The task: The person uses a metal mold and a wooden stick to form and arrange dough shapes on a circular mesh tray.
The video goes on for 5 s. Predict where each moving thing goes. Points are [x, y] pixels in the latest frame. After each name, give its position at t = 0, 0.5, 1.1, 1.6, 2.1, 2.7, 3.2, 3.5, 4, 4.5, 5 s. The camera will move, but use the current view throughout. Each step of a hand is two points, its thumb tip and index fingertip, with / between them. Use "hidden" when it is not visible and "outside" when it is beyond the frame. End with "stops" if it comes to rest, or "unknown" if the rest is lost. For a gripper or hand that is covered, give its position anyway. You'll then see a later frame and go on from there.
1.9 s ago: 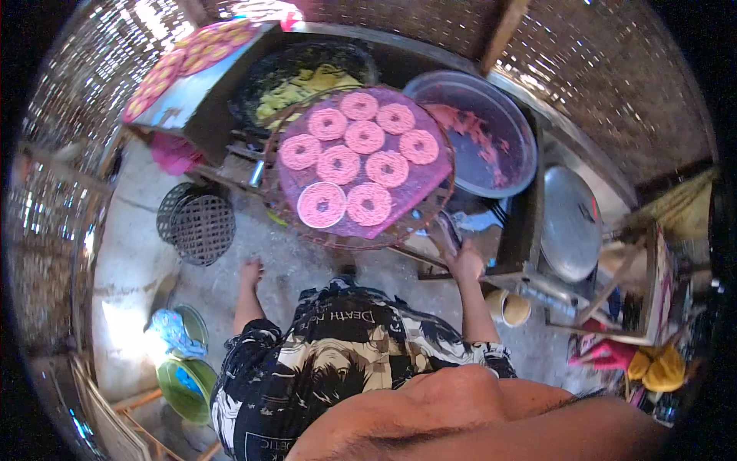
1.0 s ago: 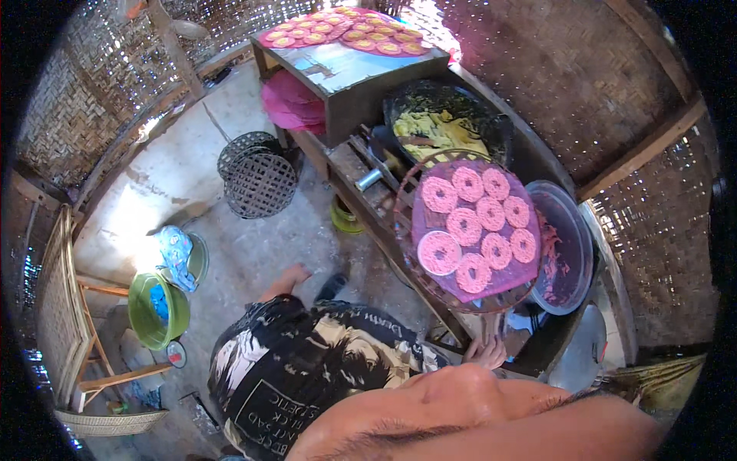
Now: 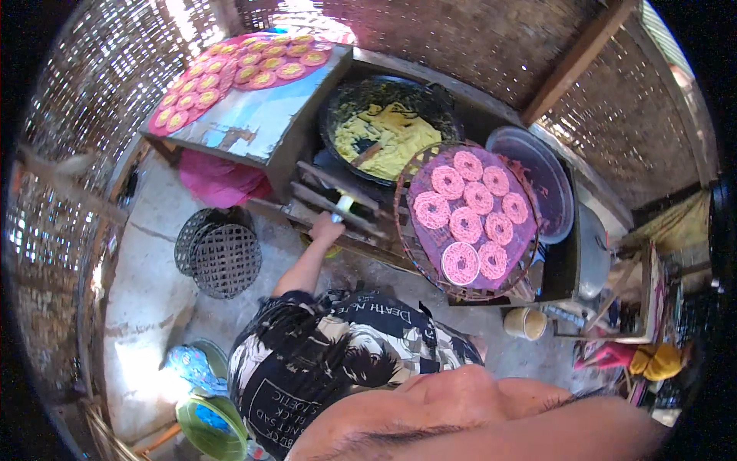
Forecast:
metal tube mold with wooden handles: [340, 212] [289, 207] [452, 227] [517, 266] [500, 255] [493, 248] [527, 251] [524, 249] [524, 231] [493, 210] [493, 201]
wooden press handle with white plunger: [348, 194] [322, 212] [494, 215] [550, 249] [525, 245] [515, 242] [553, 245] [544, 245] [545, 232] [514, 204] [513, 196]
left hand: [341, 227]/[330, 217] [312, 227]/[306, 209] [414, 204]/[441, 131] [514, 149]/[532, 127] [456, 131]/[494, 134] [450, 130]/[489, 136] [509, 127]/[545, 141] [505, 135]/[534, 149] [512, 110]/[547, 129] [462, 99]/[491, 113] [458, 86]/[491, 99]
right hand: [459, 346]/[460, 346] [521, 299]/[526, 294] [483, 295]/[442, 268] [575, 298]/[520, 282] [545, 285]/[511, 283] [530, 296]/[509, 286] [573, 283]/[539, 293] [557, 285]/[532, 297] [558, 281]/[534, 283] [528, 240]/[511, 257] [531, 240]/[516, 247]

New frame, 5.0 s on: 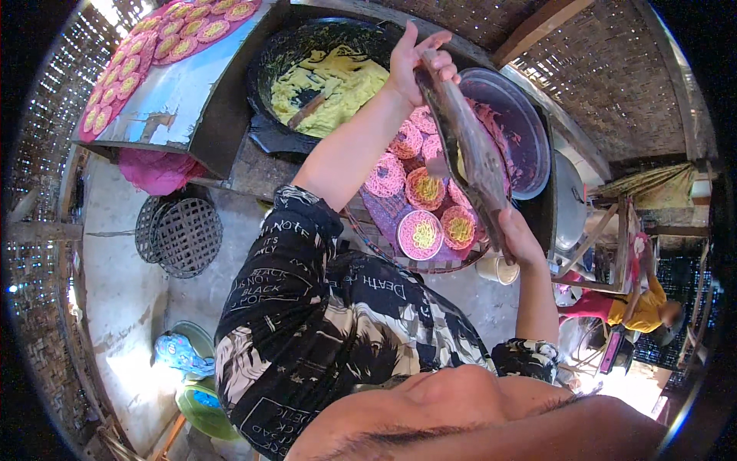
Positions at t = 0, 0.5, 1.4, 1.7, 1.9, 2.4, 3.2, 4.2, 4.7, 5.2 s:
metal tube mold with wooden handles: [451, 165] [412, 156] [440, 127] [431, 128] [435, 134] [471, 134] [471, 148] [511, 179] [508, 192] [493, 189]
wooden press handle with white plunger: [478, 158] [439, 144] [466, 117] [456, 118] [458, 125] [497, 130] [489, 141] [533, 175] [527, 188] [511, 182]
left hand: [406, 21]/[451, 37] [349, 19]/[390, 27] [377, 4]/[424, 10] [368, 10]/[411, 18] [370, 20]/[412, 30] outside/[482, 17] [419, 28]/[463, 47] [493, 39]/[543, 64] [482, 58]/[527, 87] [472, 62]/[503, 89]
right hand: [500, 205]/[483, 209] [473, 176]/[451, 193] [496, 152]/[475, 165] [480, 151]/[467, 166] [484, 161]/[477, 180] [523, 170]/[501, 186] [506, 180]/[499, 191] [545, 217]/[511, 226] [547, 221]/[519, 240] [533, 214]/[515, 234]

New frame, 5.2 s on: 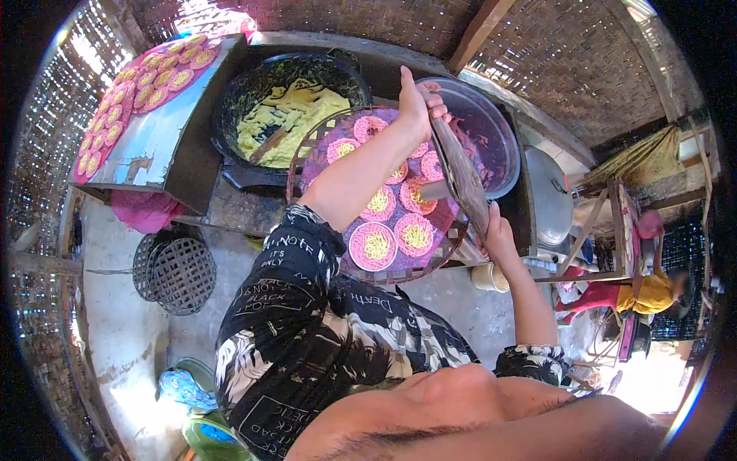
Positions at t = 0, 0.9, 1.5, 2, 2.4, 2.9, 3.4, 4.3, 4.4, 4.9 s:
metal tube mold with wooden handles: [444, 187] [451, 181] [459, 178] [444, 130] [461, 151] [222, 139] [131, 114] [97, 116] [99, 116] [121, 117]
wooden press handle with white plunger: [462, 176] [472, 174] [482, 175] [464, 135] [522, 116] [241, 25] [207, 11] [146, 116] [146, 119] [156, 130]
wooden dough spatula: [268, 144] [268, 144] [268, 144] [268, 144] [268, 144] [268, 144] [268, 144] [337, 137] [335, 141] [303, 158]
left hand: [400, 69]/[434, 87] [433, 148]/[432, 180] [411, 216]/[412, 176] [458, 139]/[448, 116] [441, 137]/[439, 125] [196, 157]/[192, 144] [142, 112]/[154, 82] [119, 121]/[118, 98] [120, 123]/[120, 100] [141, 131]/[144, 102]
right hand: [494, 204]/[482, 229] [498, 208]/[479, 232] [501, 209]/[479, 232] [488, 176]/[457, 193] [515, 88]/[556, 54] [209, 110]/[209, 1] outside [344, 144]/[349, 142] [342, 147]/[347, 145] [294, 154]/[316, 163]

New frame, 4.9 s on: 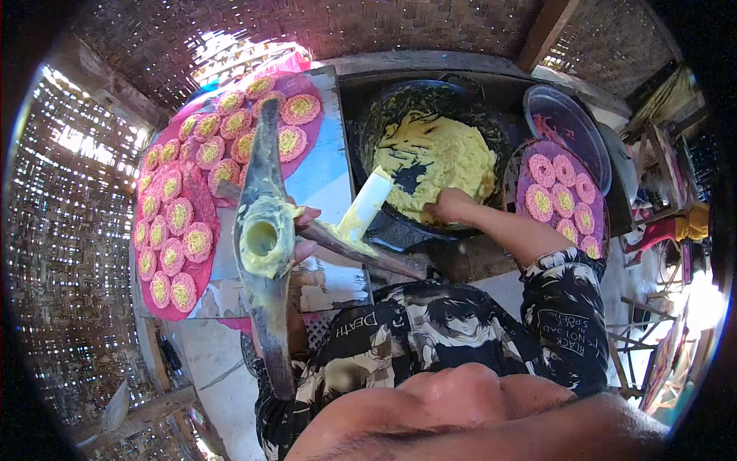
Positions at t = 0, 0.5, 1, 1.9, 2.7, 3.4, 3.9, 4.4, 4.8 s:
metal tube mold with wooden handles: [265, 240] [274, 214] [386, 217] [396, 199] [372, 192] [408, 213] [376, 183] [363, 156] [369, 184]
wooden press handle with white plunger: [342, 244] [338, 235] [359, 164] [368, 162] [399, 232] [394, 243] [403, 232] [415, 202] [405, 226]
wooden dough spatula: [431, 210] [457, 165] [480, 188] [522, 215] [488, 169] [477, 182] [499, 182] [482, 167] [432, 183]
left hand: [312, 250]/[297, 213] [316, 221]/[304, 190] [393, 222]/[384, 181] [394, 199]/[385, 177] [380, 178]/[385, 158] [405, 213]/[391, 194] [377, 175]/[370, 163] [363, 148]/[369, 133] [371, 160]/[378, 149]
right hand: [424, 209]/[444, 210] [481, 180]/[489, 191] [523, 194]/[510, 175] [541, 230]/[539, 222] [513, 186]/[524, 172] [460, 219]/[470, 203] [536, 202]/[536, 197] [496, 196]/[498, 189] [462, 212]/[468, 206]

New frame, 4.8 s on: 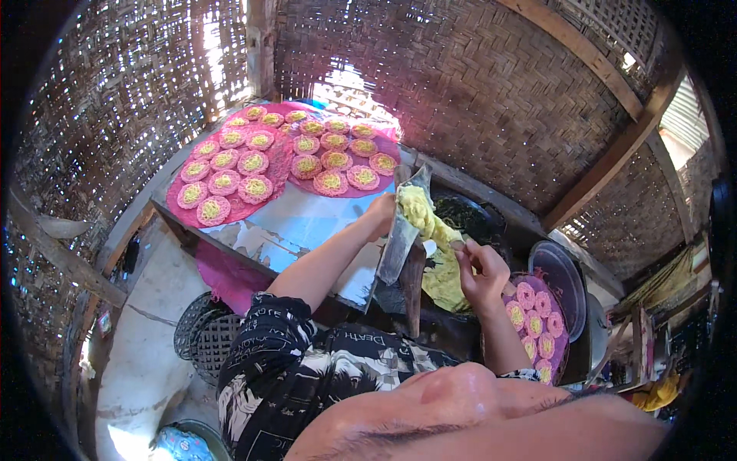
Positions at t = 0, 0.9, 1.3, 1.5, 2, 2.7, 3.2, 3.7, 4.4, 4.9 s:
metal tube mold with wooden handles: [405, 222] [407, 215] [381, 186] [365, 181] [391, 192] [531, 397] [540, 406] [592, 411] [584, 336] [572, 321]
wooden press handle with white plunger: [413, 267] [418, 264] [412, 252] [400, 253] [457, 307] [588, 426] [571, 429] [615, 409] [603, 328] [584, 312]
wooden dough spatula: [451, 239] [464, 235] [479, 241] [459, 277] [444, 294] stops
left hand: [418, 205]/[424, 203] [428, 236]/[440, 208] [401, 216]/[411, 195] [384, 208]/[402, 179] [401, 205]/[419, 171] [526, 417]/[547, 393] [533, 431]/[551, 408] [645, 355]/[662, 344] [577, 249]/[594, 260] [554, 245]/[564, 251]
right hand: [467, 257]/[474, 251] [474, 250]/[478, 249] [483, 260]/[485, 257] [468, 265]/[469, 254] [495, 285]/[455, 291] outside/[585, 444] outside/[576, 433] [586, 454]/[558, 430] [613, 353]/[587, 355] [597, 335]/[578, 343]

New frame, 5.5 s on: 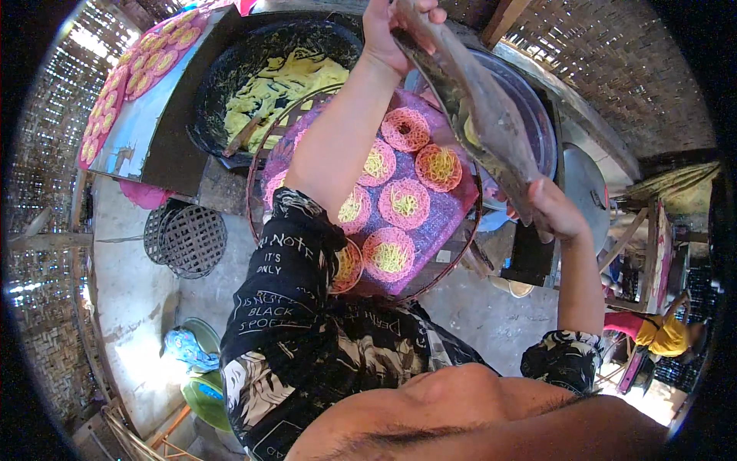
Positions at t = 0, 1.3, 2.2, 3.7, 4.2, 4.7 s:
metal tube mold with wooden handles: [457, 127] [381, 91] [329, 81] [498, 275] [496, 263] [469, 238]
wooden press handle with white plunger: [494, 115] [422, 73] [355, 68] [506, 269] [507, 259] [476, 229]
white plastic ring mold: [341, 265] [341, 265] [341, 265] [249, 260] [201, 273] [215, 258]
left hand: outside outside [233, 6]/outside [256, 279]/[204, 233] [184, 288]/[194, 258] [201, 258]/[209, 239]
right hand: [535, 184]/[506, 183] [471, 118]/[447, 140] [403, 101]/[408, 116] [479, 319]/[494, 306] [483, 300]/[485, 296] [465, 244]/[478, 236]

